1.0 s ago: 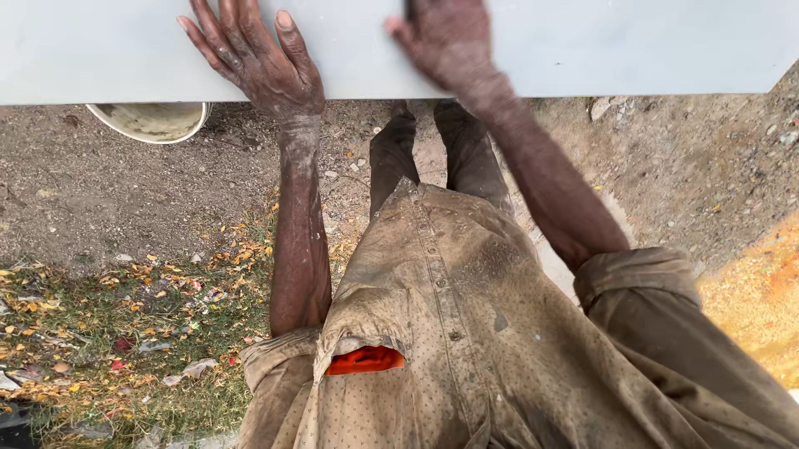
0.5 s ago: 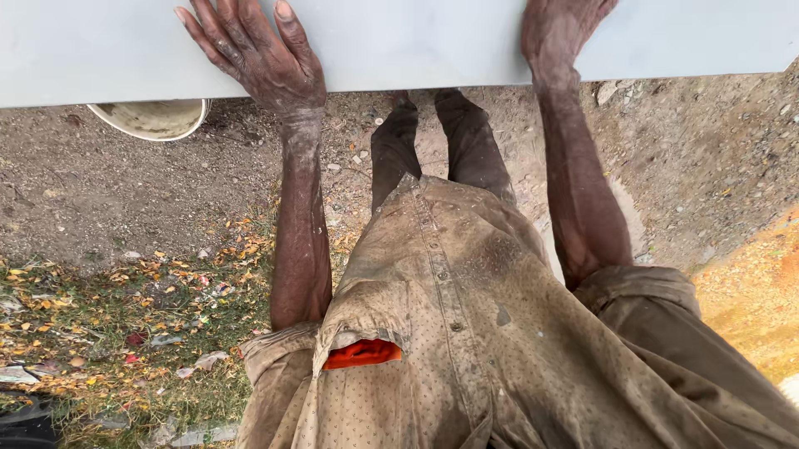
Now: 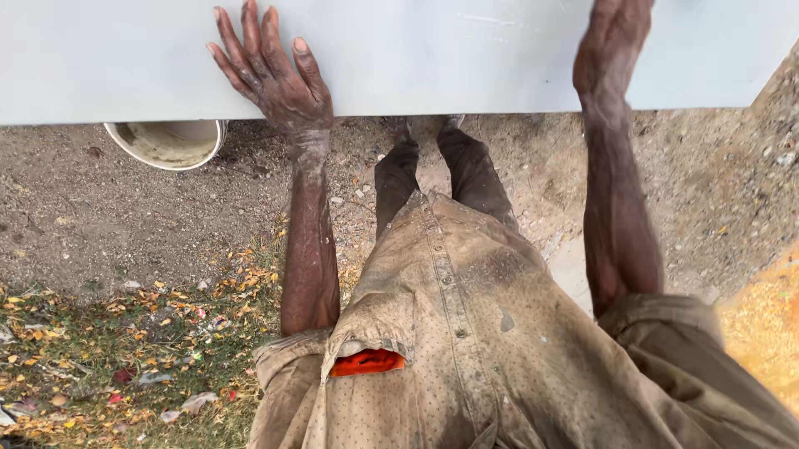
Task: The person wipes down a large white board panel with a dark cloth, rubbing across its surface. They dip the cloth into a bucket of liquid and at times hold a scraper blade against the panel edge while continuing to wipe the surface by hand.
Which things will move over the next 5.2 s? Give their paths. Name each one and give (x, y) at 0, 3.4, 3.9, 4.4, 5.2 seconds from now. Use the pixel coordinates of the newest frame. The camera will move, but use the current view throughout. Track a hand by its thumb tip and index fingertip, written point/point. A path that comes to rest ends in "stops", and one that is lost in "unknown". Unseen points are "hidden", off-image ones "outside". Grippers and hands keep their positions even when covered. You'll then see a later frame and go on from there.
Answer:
dark striped cloth: hidden hidden hidden (695, 116) (336, 157)
thin gray scraper sheet: hidden (338, 219) (385, 209) (401, 205) (271, 244)
left hand: (297, 30)/outside (312, 221)/(319, 227) (364, 202)/(363, 216) (384, 199)/(380, 204) (247, 253)/(259, 261)

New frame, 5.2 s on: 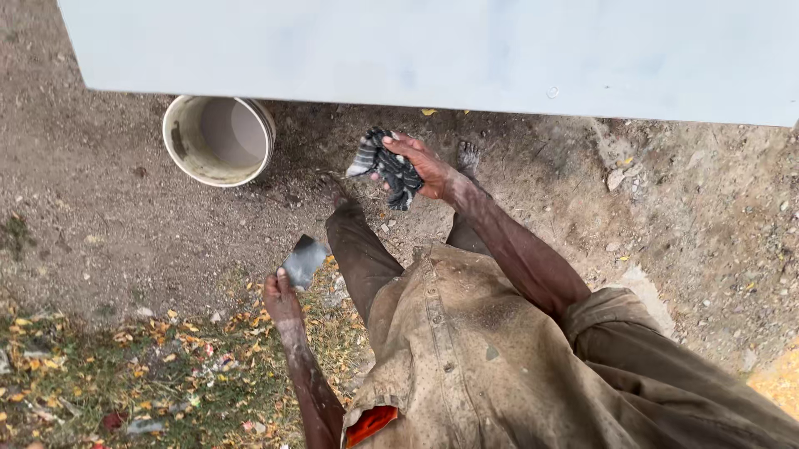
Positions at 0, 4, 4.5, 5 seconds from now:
dark striped cloth: (387, 167) outside outside (775, 42)
thin gray scraper sheet: (305, 262) (389, 239) (393, 233) (410, 229)
left hand: (281, 268)/(291, 279) (367, 227)/(371, 236) (375, 214)/(373, 237) (393, 209)/(389, 232)
right hand: (392, 141)/(376, 137) outside unknown

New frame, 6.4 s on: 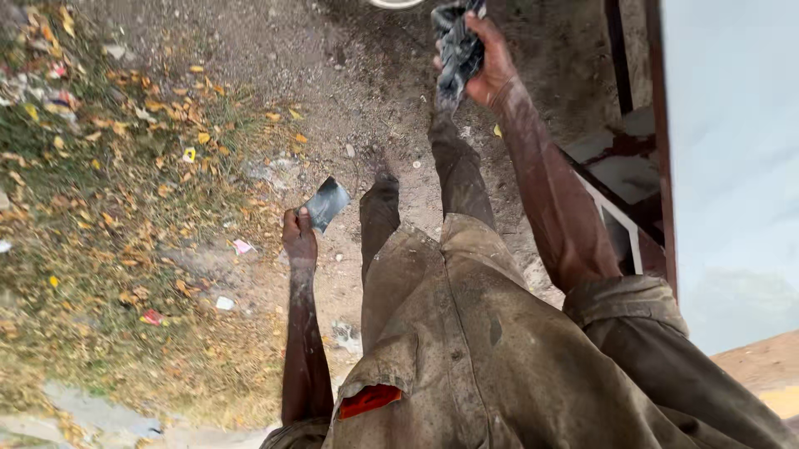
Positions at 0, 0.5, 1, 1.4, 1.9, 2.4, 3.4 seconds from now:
dark striped cloth: (457, 52) (419, 11) outside outside outside outside outside
thin gray scraper sheet: (326, 203) (413, 156) (399, 124) outside outside outside outside
left hand: (302, 206)/(304, 217) (391, 171)/(400, 176) (377, 138)/(387, 141) outside outside outside outside

